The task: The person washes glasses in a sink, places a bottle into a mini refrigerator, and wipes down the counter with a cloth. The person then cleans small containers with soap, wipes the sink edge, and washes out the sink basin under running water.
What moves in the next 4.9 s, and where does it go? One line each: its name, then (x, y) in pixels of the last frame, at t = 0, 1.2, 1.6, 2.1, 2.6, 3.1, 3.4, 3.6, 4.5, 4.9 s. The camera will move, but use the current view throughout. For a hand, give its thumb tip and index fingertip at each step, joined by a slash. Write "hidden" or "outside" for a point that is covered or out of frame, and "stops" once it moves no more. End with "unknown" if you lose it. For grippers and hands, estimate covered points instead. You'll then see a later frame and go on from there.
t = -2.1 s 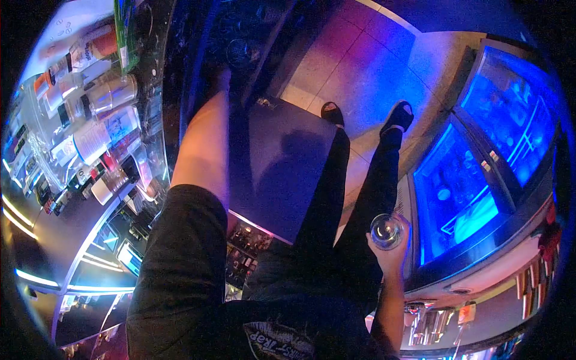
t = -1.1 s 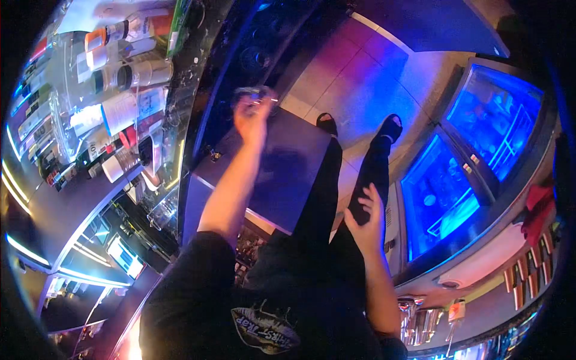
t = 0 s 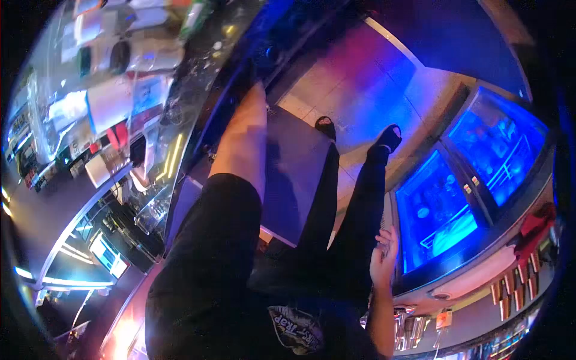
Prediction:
clear drinking glass: hidden (180, 218) (254, 90) (255, 83) hidden hidden hidden hidden hidden hidden
purple cabinet door: (290, 171) (290, 171) (290, 171) (290, 171) (288, 180) (291, 186) (289, 103) (328, 85) (496, 43) hidden
purple cabinet door: (450, 38) (450, 38) (450, 38) (450, 38) (450, 38) (450, 38) (450, 38) (515, 54) hidden hidden
red cloth: (533, 234) (533, 234) (533, 234) (533, 234) (533, 234) (533, 234) (533, 234) (533, 234) (547, 220) hidden
left hand: (280, 56)/(281, 56) (198, 221)/(172, 209) (276, 90)/(259, 94) (268, 75)/(258, 87) (322, 149)/(320, 144) (311, 205)/(320, 195) (362, 96)/(370, 66) unknown
right hand: (378, 249)/(390, 229) (377, 244)/(379, 239) (387, 269)/(390, 262) (386, 269)/(387, 263) (373, 271)/(375, 266) (414, 235)/(408, 231) (429, 222)/(422, 225) (447, 226)/(439, 225) (552, 233)/(543, 228) unknown

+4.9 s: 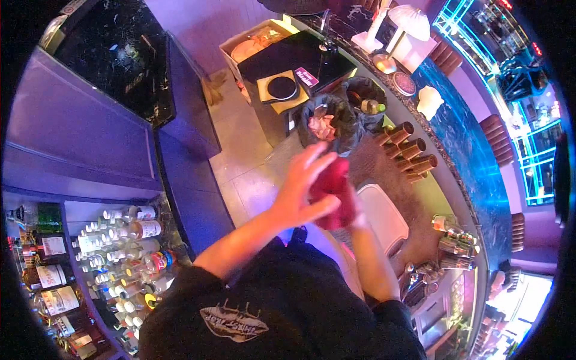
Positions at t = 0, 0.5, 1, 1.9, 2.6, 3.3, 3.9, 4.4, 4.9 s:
red cloth: (333, 192) (289, 182) (313, 229) (401, 338) (487, 274) (500, 228) (390, 195) (391, 197) (462, 265)
left hand: (331, 207)/(332, 163) (333, 249)/(346, 241) (314, 205)/(338, 201) (352, 283)/(353, 283) (421, 296)/(434, 286) (424, 231)/(430, 217) (333, 198)/(339, 173) (331, 197)/(340, 173) (356, 241)/(366, 220)
right hand: (340, 180)/(322, 172) (280, 220)/(269, 209) (307, 232)/(323, 221) (351, 299)/(331, 277) (421, 272)/(432, 267) (435, 236)/(430, 223) (464, 332)/(472, 297) outside/(432, 346) outside

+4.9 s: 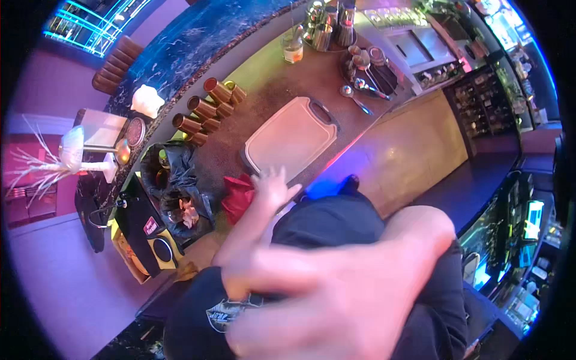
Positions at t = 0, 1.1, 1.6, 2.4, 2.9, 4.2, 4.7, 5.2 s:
left hand: (298, 185)/(277, 168) (436, 138)/(432, 134) (486, 104)/(486, 104) unknown
right hand: outside (437, 203)/(435, 207) (460, 160)/(457, 163) (490, 151)/(488, 152) (502, 164)/(500, 163) (519, 57)/(518, 58) (515, 51)/(514, 51) (509, 43)/(509, 42)

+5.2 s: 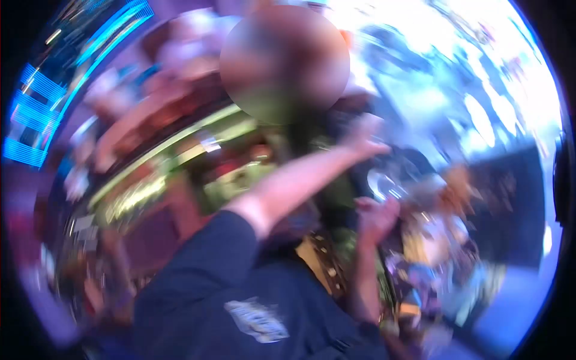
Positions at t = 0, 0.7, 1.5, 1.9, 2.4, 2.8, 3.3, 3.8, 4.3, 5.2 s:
clear plastic water bottle: (419, 276) (419, 276) (419, 276) (421, 278) (382, 303) (199, 344) (154, 340) (119, 338) (114, 327) (104, 325)
left hand: (385, 149)/(379, 127) (390, 162)/(393, 137) (387, 165)/(387, 131) (337, 197)/(337, 173) (278, 283)/(280, 268) (199, 352)/(188, 338) (161, 345)/(151, 340) (136, 338)/(130, 338) (157, 359)/(159, 359) (116, 309)/(114, 307)
right hand: (374, 205)/(386, 195) (405, 183)/(396, 181) (375, 250)/(389, 236) (412, 278)/(438, 279) (373, 299)/(396, 297) (195, 354)/(189, 345) (147, 345)/(144, 340) (116, 339)/(114, 335) (112, 329)/(109, 325) (96, 325)/(94, 324)

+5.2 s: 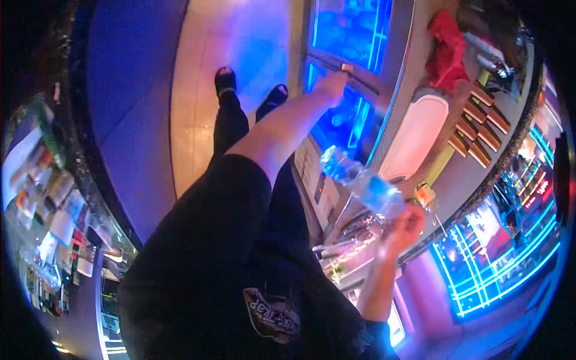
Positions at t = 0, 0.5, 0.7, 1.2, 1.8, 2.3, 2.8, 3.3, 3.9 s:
red cloth: (446, 52) (446, 52) (446, 52) (446, 52) (446, 52) (446, 52) (446, 52) (446, 55) (426, 45)
clear plastic water bottle: (362, 183) (345, 106) (304, 102) (319, 110) (329, 116) hidden hidden hidden hidden
glass mini fridge door: (340, 117) (301, 134) (282, 144) (280, 145) (281, 146) (295, 127) (322, 104) hidden hidden
left hand: (337, 92)/(345, 81) (265, 127)/(268, 104) (243, 144)/(249, 123) (239, 141)/(244, 124) (242, 140)/(246, 123) (263, 120)/(271, 105) (328, 121)/(326, 112) (439, 102)/(454, 87) (438, 50)/(456, 66)
right hand: (395, 209)/(401, 208) (370, 140)/(382, 136) (317, 118)/(324, 117) (322, 116)/(326, 117) (336, 119)/(336, 124) (330, 162)/(336, 143) (364, 240)/(359, 238) (374, 214)/(374, 215) (371, 208)/(371, 211)

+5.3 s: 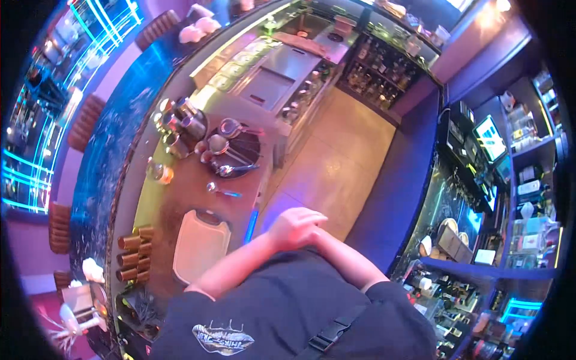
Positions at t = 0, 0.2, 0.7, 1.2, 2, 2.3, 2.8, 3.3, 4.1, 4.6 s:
left hand: (314, 235)/(320, 221) (368, 225)/(373, 210) (408, 164)/(410, 159) (407, 88)/(404, 86) (394, 32)/(394, 31) (376, 25)/(377, 24) (354, 17)/(354, 16) (348, 12)/(349, 16) (319, 48)/(304, 43) (320, 49)/(303, 44)
right hand: (302, 224)/(312, 222) (340, 223)/(351, 215) (357, 192)/(356, 192) (388, 190)/(384, 193) (406, 96)/(404, 99) (386, 70)/(385, 73) (375, 55)/(375, 61) (359, 45)/(360, 51) (363, 50)/(363, 55) (357, 36)/(358, 42)

